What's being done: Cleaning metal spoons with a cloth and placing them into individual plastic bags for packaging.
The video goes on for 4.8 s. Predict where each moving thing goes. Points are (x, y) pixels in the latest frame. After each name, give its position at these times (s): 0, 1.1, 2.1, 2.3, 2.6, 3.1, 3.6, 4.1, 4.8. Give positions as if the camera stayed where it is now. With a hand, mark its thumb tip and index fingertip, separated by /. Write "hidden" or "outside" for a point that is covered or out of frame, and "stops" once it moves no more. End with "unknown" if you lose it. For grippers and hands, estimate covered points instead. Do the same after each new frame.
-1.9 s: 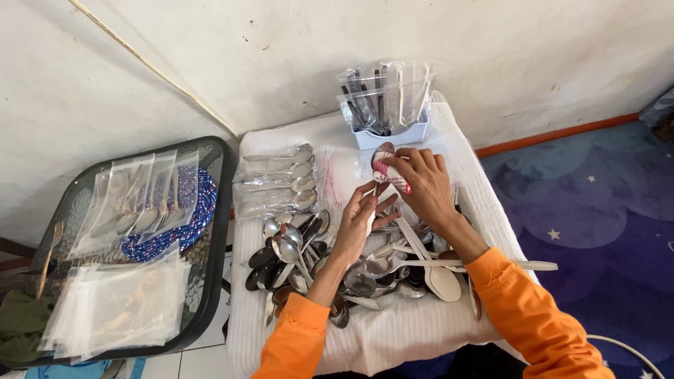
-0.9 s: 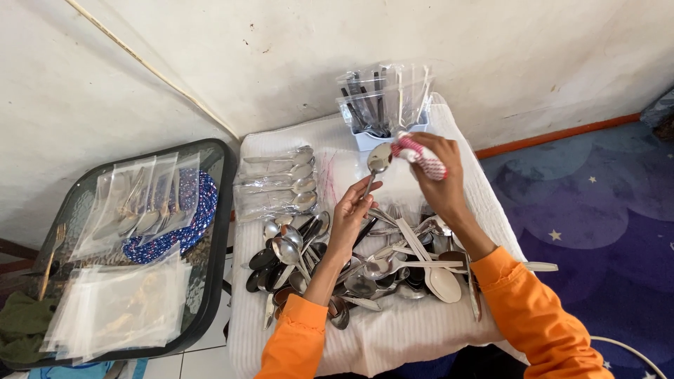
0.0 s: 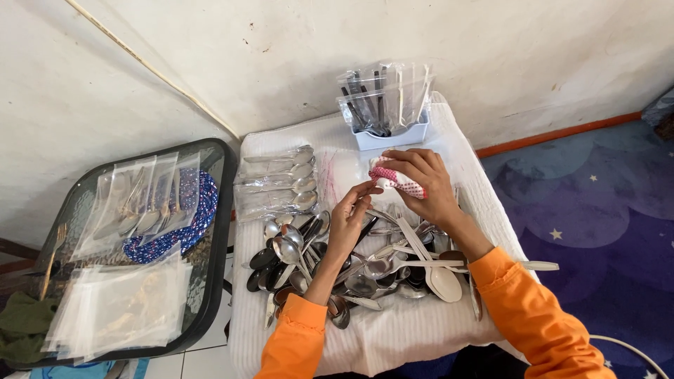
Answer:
metal spoon: (372, 187) (376, 188) (372, 184) (372, 185) (375, 188) (366, 195) (364, 192) (349, 185) (360, 186)
red and white checked cloth: (397, 178) (397, 175) (402, 170) (402, 171) (408, 164) (383, 188) (378, 188) (372, 218) (393, 181)
left hand: (370, 197)/(377, 182) (374, 200)/(383, 186) (368, 196)/(374, 180) (369, 195)/(376, 179) (373, 200)/(381, 185) (363, 195)/(366, 180) (349, 191)/(360, 178) (337, 186)/(346, 172) (364, 193)/(360, 174)
right hand: (392, 180)/(382, 165) (394, 180)/(382, 159) (391, 179)/(390, 154) (393, 177)/(390, 156) (400, 169)/(398, 152) (385, 192)/(372, 175) (380, 192)/(366, 173) (373, 229)/(357, 213) (389, 188)/(379, 165)

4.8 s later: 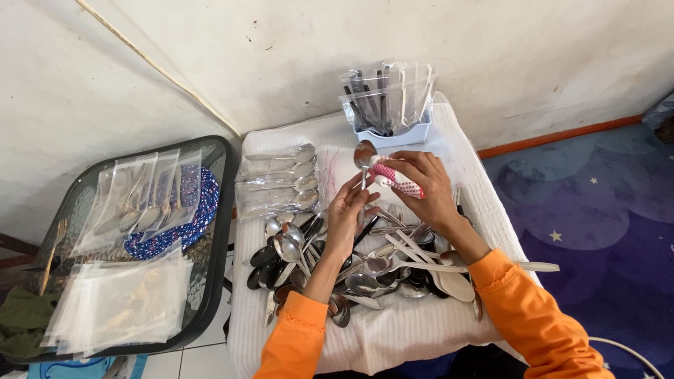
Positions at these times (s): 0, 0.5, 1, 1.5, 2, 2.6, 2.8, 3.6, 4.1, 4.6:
metal spoon: (363, 184) (373, 190) (373, 192) (375, 190) (374, 190) (355, 184) (353, 184) (376, 191) stops
red and white checked cloth: (396, 180) (394, 177) (391, 180) (393, 175) (395, 171) (374, 215) (372, 217) (392, 176) (395, 170) (396, 170)
left hand: (367, 191)/(363, 172) (378, 199)/(375, 180) (378, 200)/(375, 182) (379, 201)/(377, 181) (375, 196)/(377, 177) (337, 180)/(360, 172) (338, 184)/(351, 172) (379, 200)/(376, 177) stops
right hand: (392, 187)/(383, 163) (396, 180)/(383, 163) (391, 186)/(380, 167) (394, 178)/(384, 161) (398, 173)/(388, 152) (375, 221)/(357, 205) (370, 225)/(354, 208) (395, 180)/(383, 160) (398, 171)/(386, 151) (400, 173)/(388, 150)

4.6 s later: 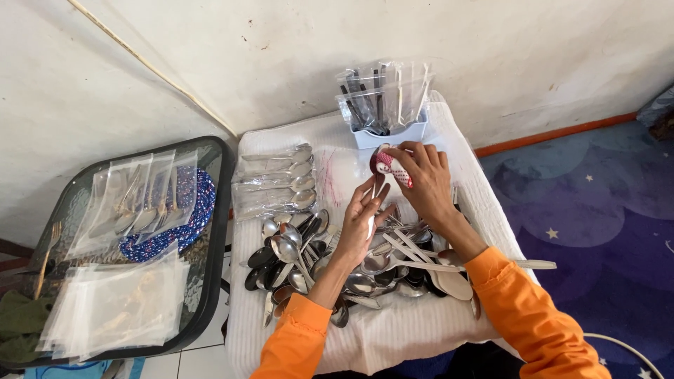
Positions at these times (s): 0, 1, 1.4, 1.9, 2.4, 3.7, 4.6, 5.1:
metal spoon: (375, 191) (372, 190) (373, 191) (373, 192) (374, 192) (374, 193) (374, 193) (361, 190)
red and white checked cloth: (394, 169) (391, 175) (394, 174) (392, 177) (390, 174) (392, 175) (394, 170) (380, 190)
left hand: (379, 199)/(377, 176) (377, 199)/(374, 176) (376, 199)/(375, 176) (377, 200)/(375, 177) (378, 201)/(377, 179) (377, 202)/(376, 179) (378, 202)/(376, 177) (355, 190)/(362, 176)
right hand: (397, 173)/(386, 149) (393, 179)/(381, 162) (395, 178)/(384, 159) (392, 185)/(381, 163) (394, 180)/(381, 160) (394, 181)/(381, 160) (394, 175)/(382, 154) (376, 198)/(366, 178)

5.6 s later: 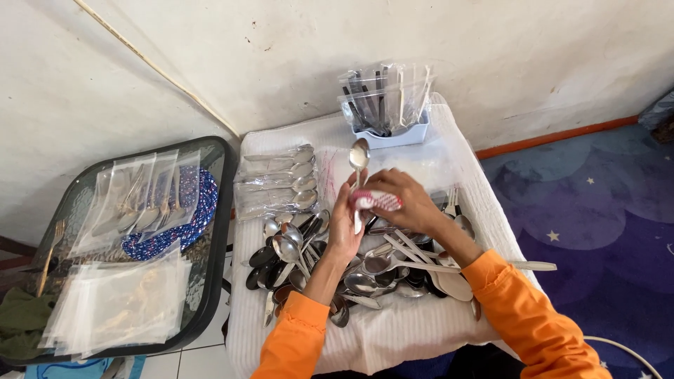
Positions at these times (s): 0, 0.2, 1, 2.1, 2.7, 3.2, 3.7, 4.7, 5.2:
metal spoon: (358, 185) (369, 191) (369, 180) (377, 187) (378, 187) (375, 189) (366, 181) (363, 192) (357, 189)
red and white checked cloth: (376, 200) (387, 183) (408, 165) (406, 171) (411, 166) (399, 179) (398, 183) (382, 194) (379, 199)
left hand: (344, 183)/(358, 170) (368, 194)/(369, 179) (374, 194)/(369, 170) (373, 197)/(381, 180) (373, 198)/(381, 181) (374, 199)/(382, 183) (364, 195)/(367, 178) (357, 191)/(356, 173) (349, 189)/(353, 174)
right hand: (374, 209)/(361, 189) (382, 191)/(375, 168) (401, 169)/(399, 150) (396, 178)/(393, 157) (397, 173)/(395, 154) (388, 188)/(384, 165) (386, 190)/(381, 166) (379, 202)/(367, 181) (377, 207)/(364, 186)

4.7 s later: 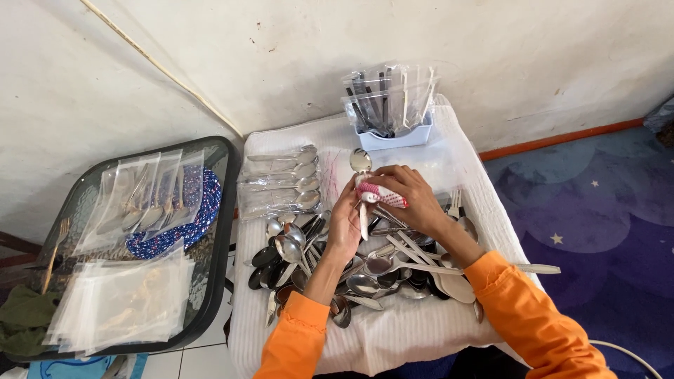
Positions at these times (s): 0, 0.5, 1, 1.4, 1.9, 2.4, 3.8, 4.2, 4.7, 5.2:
metal spoon: (362, 193) (357, 190) (348, 177) (383, 188) (387, 195) (380, 198) (373, 224) (372, 223) (368, 216) (419, 155)
red and white checked cloth: (381, 195) (378, 199) (379, 221) (384, 214) stops
clear plastic bag: hidden hidden (392, 170) (392, 170) (388, 171) (377, 171) (295, 188) (330, 195) (337, 200) (371, 240)
left hand: (356, 192)/(356, 174) (348, 190)/(352, 174) (350, 184)/(352, 165) (373, 203)/(382, 191) (373, 210)/(386, 201) (376, 216)/(380, 198) (284, 175)/(283, 150) (324, 179)/(317, 152) (318, 176)/(324, 159) (370, 197)/(370, 184)
right hand: (378, 202)/(366, 181) (376, 207)/(364, 186) (369, 214)/(374, 196) (393, 186)/(392, 182) (404, 183)/(391, 174) (415, 165)/(402, 156) (382, 236)/(355, 214) (381, 233)/(368, 234) (377, 195)/(368, 195) (421, 151)/(413, 140)

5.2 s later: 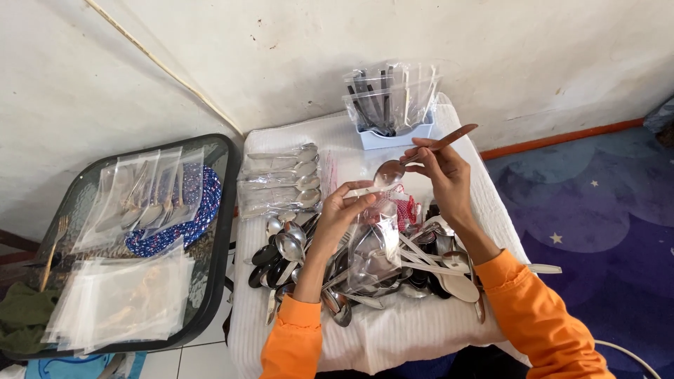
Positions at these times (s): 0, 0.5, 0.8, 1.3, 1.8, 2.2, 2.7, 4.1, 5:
metal spoon: (421, 155) (409, 168) (397, 181) (419, 158) (410, 169) (403, 183) (396, 248) (390, 172) (390, 172)
red and white checked cloth: (392, 212) (392, 212) (392, 212) (392, 212) (392, 212) (392, 212) (392, 212) (392, 212) (378, 205)
clear plastic bag: (373, 240) (377, 240) (375, 238) (382, 216) (387, 248) (380, 237) (379, 237) (393, 170) (393, 170)
left hand: (372, 196)/(372, 183) (377, 202)/(374, 189) (372, 193)/(366, 176) (356, 184)/(373, 180) (361, 185)/(388, 186) (376, 199)/(386, 194) (364, 185)/(382, 176) (376, 204)/(368, 188) (366, 191)/(367, 192)
right hand: (423, 150)/(416, 140) (408, 161)/(401, 149) (395, 175)/(387, 171) (422, 146)/(412, 143) (414, 158)/(408, 149) (404, 173)/(419, 126) (401, 165)/(390, 152) (433, 146)/(471, 104) (418, 232)/(414, 217)

